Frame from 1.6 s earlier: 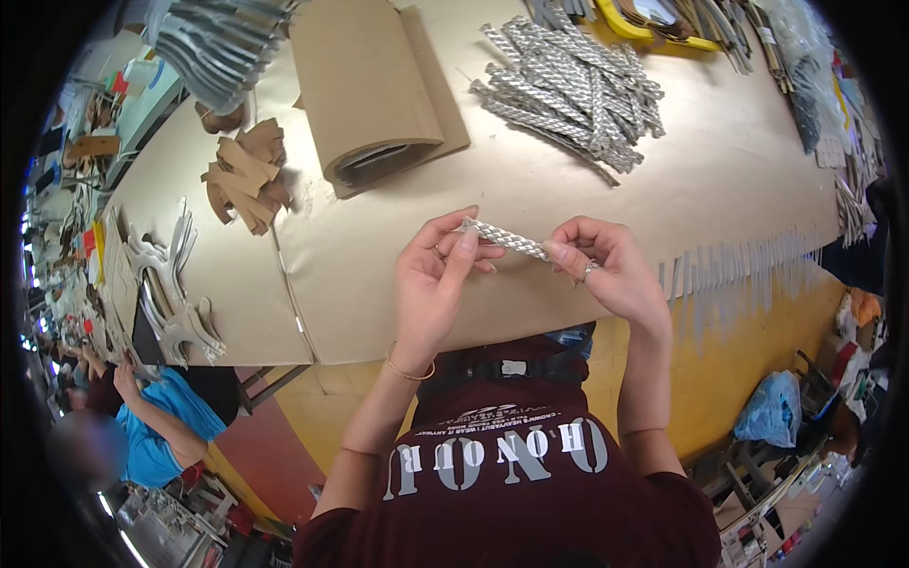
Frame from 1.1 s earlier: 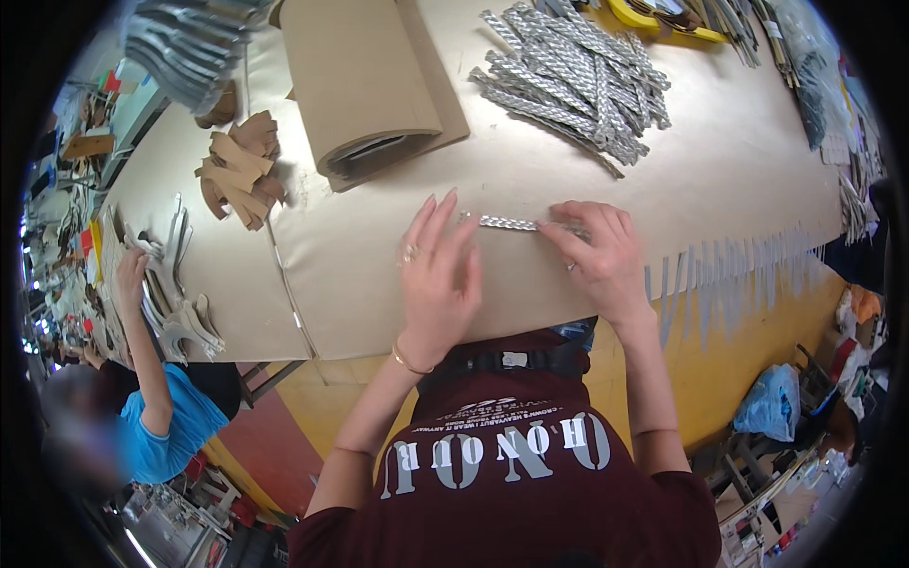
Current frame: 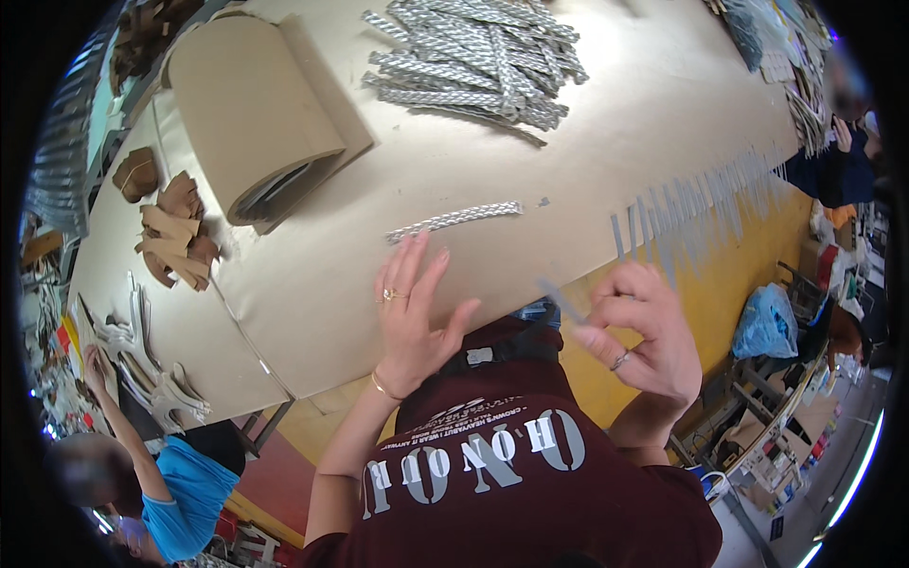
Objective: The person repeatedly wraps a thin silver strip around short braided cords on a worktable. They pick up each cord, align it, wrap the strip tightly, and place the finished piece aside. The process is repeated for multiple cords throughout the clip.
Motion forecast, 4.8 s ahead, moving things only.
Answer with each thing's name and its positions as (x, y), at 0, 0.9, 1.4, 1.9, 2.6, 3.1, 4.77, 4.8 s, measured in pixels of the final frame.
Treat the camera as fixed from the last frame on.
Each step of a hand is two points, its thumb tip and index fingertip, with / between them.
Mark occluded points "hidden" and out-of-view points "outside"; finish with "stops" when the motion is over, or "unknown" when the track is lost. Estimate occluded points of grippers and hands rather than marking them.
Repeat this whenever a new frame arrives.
silver braided cord: (454, 217) (454, 217) (422, 222) (418, 222) (415, 224) (432, 219) (462, 218) (462, 218)
thin silver-gray strip: (565, 304) (345, 292) (342, 267) (345, 262) (349, 256) (376, 244) (446, 221) (447, 220)
left hand: (470, 296)/(444, 246) (425, 269)/(409, 249) (427, 268)/(407, 241) (426, 269)/(406, 243) (424, 269)/(406, 236) (422, 271)/(403, 234) (485, 282)/(440, 225) (486, 281)/(443, 224)
right hand: (573, 333)/(589, 326) (454, 247)/(466, 242) (436, 219)/(451, 217) (433, 217)/(448, 215) (430, 220)/(448, 217) (447, 220)/(464, 219) (489, 215)/(503, 219) (488, 215)/(503, 219)

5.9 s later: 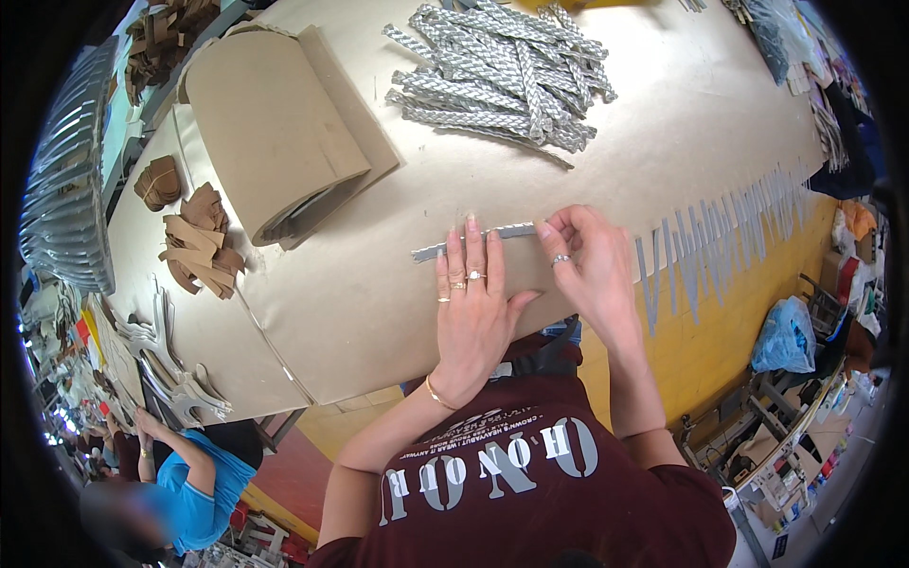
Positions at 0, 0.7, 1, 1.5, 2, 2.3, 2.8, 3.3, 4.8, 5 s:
silver braided cord: (486, 234) (485, 232) (485, 233) (488, 232) (481, 235) (486, 228) (409, 256) (402, 250) (359, 255) (359, 255)
thin silver-gray strip: (486, 239) (488, 237) (488, 237) (490, 236) (481, 239) (487, 233) (410, 260) (403, 252) (359, 259) (359, 259)
left hand: (529, 294)/(487, 232) (529, 289)/(508, 230) (529, 289)/(515, 230) unknown
right hand: (542, 229)/(553, 234) (542, 224)/(550, 230) (540, 226)/(549, 232) (547, 243)/(548, 217) (557, 263)/(542, 223) (558, 258)/(544, 221) (534, 205)/(546, 170) (578, 128)/(581, 114) (658, 274)/(665, 292) (659, 269)/(665, 282)

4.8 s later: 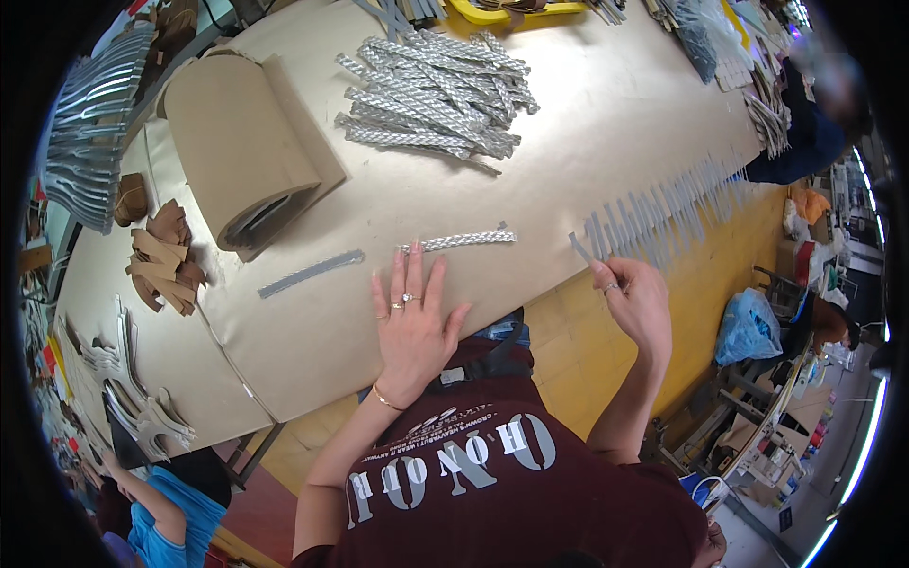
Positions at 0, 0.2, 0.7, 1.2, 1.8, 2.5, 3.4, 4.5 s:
silver braided cord: (457, 240) (457, 240) (451, 241) (451, 241) (451, 241) (416, 243) (416, 243) (425, 243)
thin silver-gray strip: (594, 250) (586, 252) (585, 271) (665, 282) (458, 294) (420, 247) (420, 247) (430, 248)
left hand: (462, 304)/(438, 258) (461, 305)/(439, 259) (507, 316)/(507, 266) (567, 305)/(579, 253) (435, 294)/(440, 288) (420, 281)/(398, 255) stops
right hand: (596, 266)/(606, 284) (596, 262)/(605, 275) (584, 251)/(594, 265) (684, 256)/(681, 266) (458, 297)/(467, 279) (433, 242)/(443, 241) (435, 242)/(441, 240) (446, 238)/(458, 239)

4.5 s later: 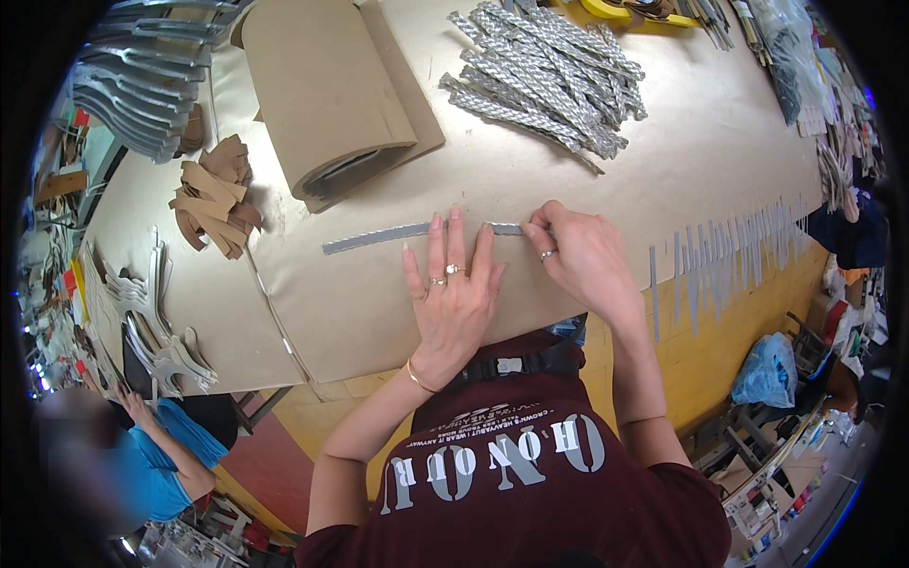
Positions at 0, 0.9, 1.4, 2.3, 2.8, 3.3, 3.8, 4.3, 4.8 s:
silver braided cord: (508, 226) (540, 228) (528, 227) (550, 231) (549, 231) (551, 230) (552, 230) (551, 231) (540, 228)
thin silver-gray strip: (513, 231) (548, 234) (534, 233) (557, 234) (552, 235) (554, 235) (553, 234) (551, 235) (540, 232)
left hand: (493, 267)/(482, 228) (524, 284)/(505, 225) (544, 283)/(544, 227) (546, 286)/(549, 231) (543, 283)/(563, 233) (538, 281)/(564, 232) (537, 283)/(571, 237) (542, 282)/(570, 235) (517, 266)/(492, 207)
right hand: (532, 225)/(543, 228) (566, 231)/(576, 235) (563, 230)/(579, 238) (589, 233)/(593, 248) (589, 237)/(595, 251) (590, 235)/(596, 249) (592, 238)/(597, 241) (602, 269)/(589, 240) (600, 265)/(587, 233)

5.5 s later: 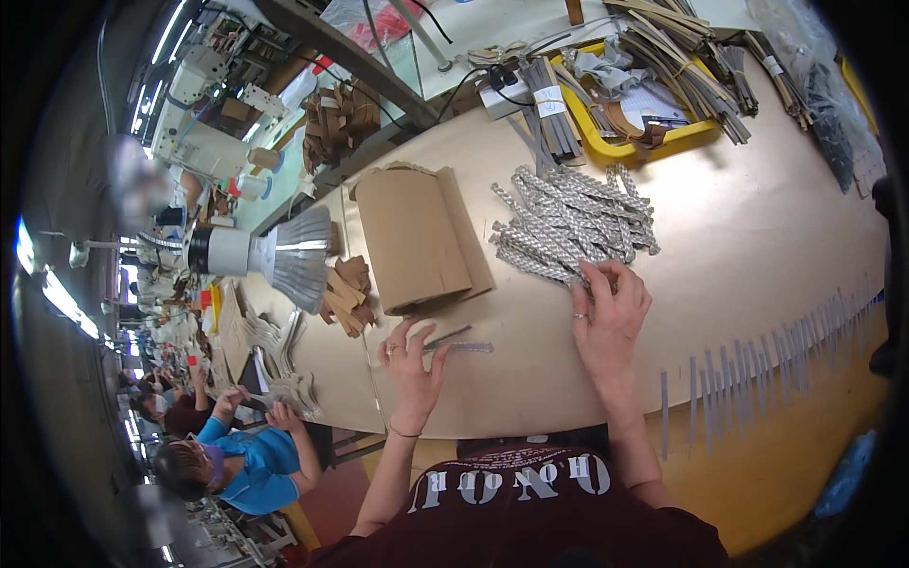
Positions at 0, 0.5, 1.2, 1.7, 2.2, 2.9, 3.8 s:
thin silver-gray strip: hidden hidden (666, 404) (667, 398) (669, 401) (678, 394) (682, 392)
left hand: (441, 348)/(434, 334) (512, 366)/(515, 346) (567, 389)/(562, 339) (471, 314)/(438, 294) (487, 308)/(438, 281) (502, 279)/(450, 268) (504, 253)/(488, 271)
right hand: (580, 286)/(584, 266) (590, 297)/(588, 278) (677, 405)/(684, 415) (687, 377)/(697, 401) (690, 371)/(697, 400) (696, 358)/(713, 390) (694, 353)/(716, 375)

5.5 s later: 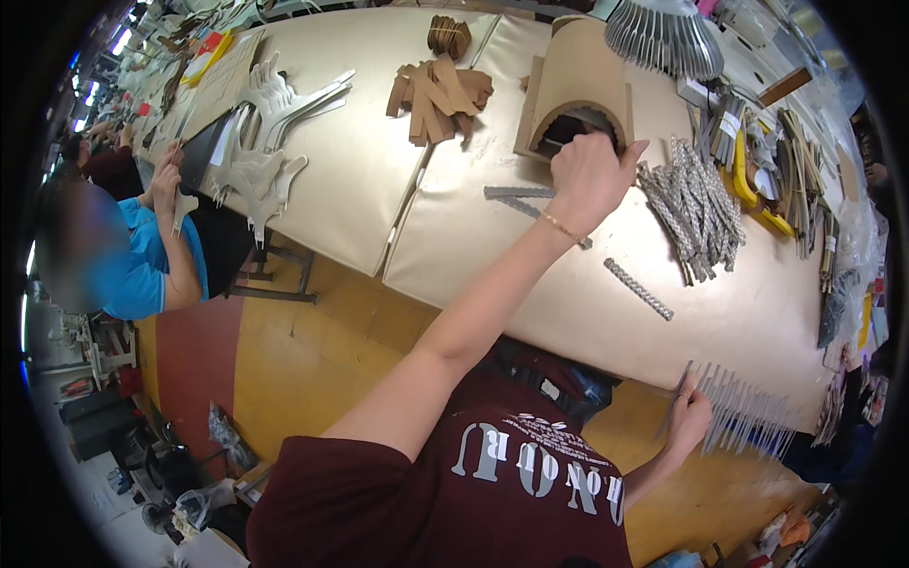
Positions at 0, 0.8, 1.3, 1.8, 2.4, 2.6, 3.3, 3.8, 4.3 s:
silver braided cord: (639, 288) (639, 288) (639, 288) (639, 288) (604, 274) (604, 274) (606, 278) (612, 284) (612, 286)
thin silver-gray strip: (676, 393) (676, 388) (641, 320) (607, 298) (604, 279) (604, 279) (610, 284) stops
left hand: (642, 149)/(600, 169) (600, 331)/(611, 301) (629, 295)/(635, 290) (597, 288)/(596, 282) (574, 299)/(593, 273) (574, 299)/(593, 273) (573, 298)/(597, 267) (562, 298)/(591, 268) (581, 327)/(606, 279)
right hand: (691, 374)/(684, 404) (681, 379)/(676, 395) (646, 328)/(647, 334) (617, 305)/(623, 306) (619, 287)/(619, 292) (619, 285)/(618, 291) (619, 286)/(621, 293) (628, 292)/(631, 305) (625, 292)/(630, 304)

